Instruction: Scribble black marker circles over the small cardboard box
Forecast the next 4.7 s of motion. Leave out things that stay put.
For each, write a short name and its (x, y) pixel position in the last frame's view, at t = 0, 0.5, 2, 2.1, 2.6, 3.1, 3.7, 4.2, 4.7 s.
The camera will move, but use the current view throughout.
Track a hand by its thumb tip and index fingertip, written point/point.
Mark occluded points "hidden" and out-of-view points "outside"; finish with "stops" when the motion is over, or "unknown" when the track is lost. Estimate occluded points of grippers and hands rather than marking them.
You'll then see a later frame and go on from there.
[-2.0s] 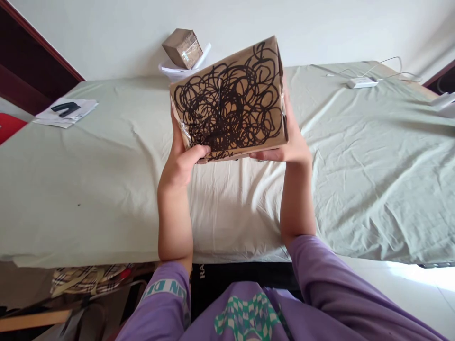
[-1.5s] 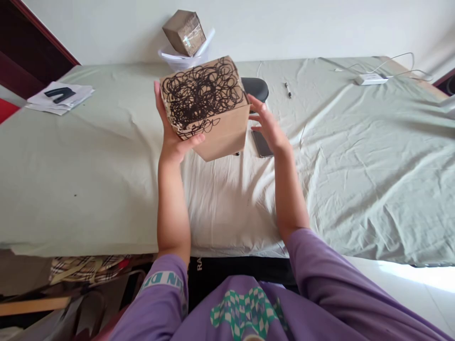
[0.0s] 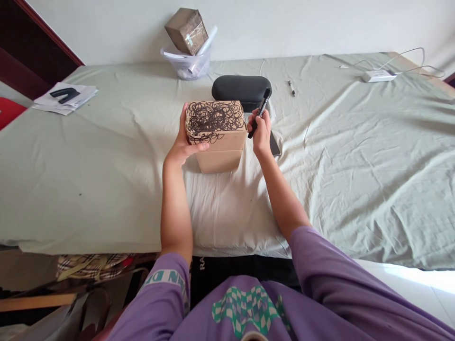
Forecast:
cardboard box with black scribbles: (217, 134) (218, 135) (222, 138) (213, 133) (219, 138) (220, 139) (217, 146) stops
black marker: (259, 113) (290, 89) (269, 128) (274, 126) (268, 126) (258, 127) (236, 128) (252, 130) (243, 131)
black marker cap: (251, 134) (249, 135) (249, 135) (249, 135) (249, 135) (232, 134) (202, 133) (193, 125) (206, 131)
left hand: (208, 150)/(188, 101) (209, 149)/(188, 102) (212, 150)/(186, 105) (208, 156)/(182, 103) (212, 157)/(190, 108) (209, 159)/(189, 107) (201, 137)/(198, 117) (194, 136)/(178, 121) (204, 137)/(197, 129)
right hand: (258, 112)/(250, 110) (275, 103)/(257, 87) (261, 110)/(249, 105) (264, 109)/(255, 108) (253, 142)/(247, 133) unknown

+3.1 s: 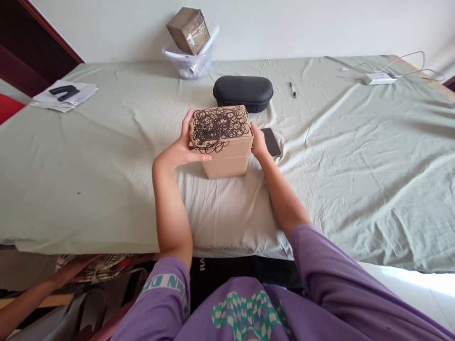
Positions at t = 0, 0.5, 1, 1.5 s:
black marker: (261, 127) (241, 128) (257, 131) (247, 132)
black marker cap: (235, 135) (205, 133) (196, 125) (209, 131)
left hand: (211, 159)/(191, 107) (205, 137)/(202, 117) (197, 136)/(181, 121) (207, 137)/(200, 129)

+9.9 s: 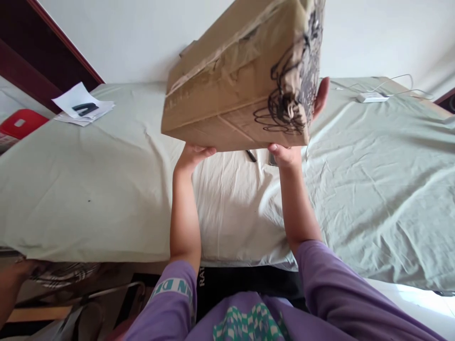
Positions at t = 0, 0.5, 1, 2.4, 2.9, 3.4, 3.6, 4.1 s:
cardboard box with black scribbles: (242, 81) (247, 116) (251, 109) (248, 124) (219, 147) (218, 149) (217, 150) (224, 151)
black marker: (251, 155) hidden hidden hidden (251, 155) (251, 138) (252, 135) hidden
left hand: (211, 149)/(207, 126) (193, 142)/(210, 102) unknown
right hand: (251, 156)/(253, 102) (253, 167)/(278, 92) (255, 165)/(274, 93) (280, 161)/(275, 101) (247, 143)/(251, 136) (252, 146)/(250, 143) (250, 143)/(250, 138) unknown

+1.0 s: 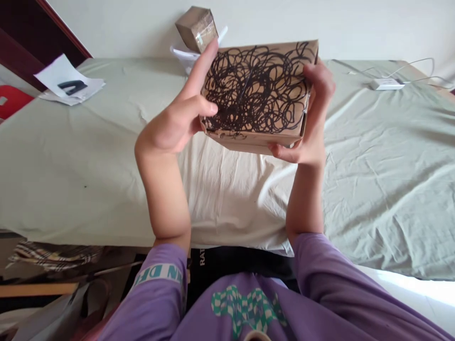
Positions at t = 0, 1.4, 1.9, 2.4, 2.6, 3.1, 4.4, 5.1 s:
cardboard box with black scribbles: (257, 95) (254, 111) (220, 137) (219, 139) (218, 140) (225, 141) (221, 139) (218, 139)
black marker: hidden hidden (253, 147) (253, 128) (255, 125) hidden (286, 117) (270, 126)
right hand: (259, 158)/(284, 77) (287, 154)/(285, 85) (249, 134)/(253, 126) (254, 137)/(252, 133) (253, 134)/(252, 128) unknown

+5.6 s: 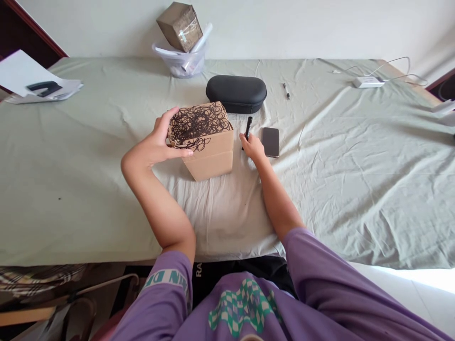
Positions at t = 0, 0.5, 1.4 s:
black marker: (247, 130) (246, 133) (242, 142)
right hand: (240, 133)/(241, 140) (238, 136)/(241, 141) (258, 148)/(272, 135)

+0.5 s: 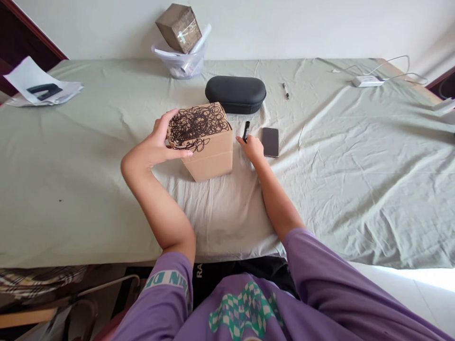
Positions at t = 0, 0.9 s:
black marker: (246, 134) (242, 142)
right hand: (238, 137)/(241, 141) (258, 148)/(271, 135)

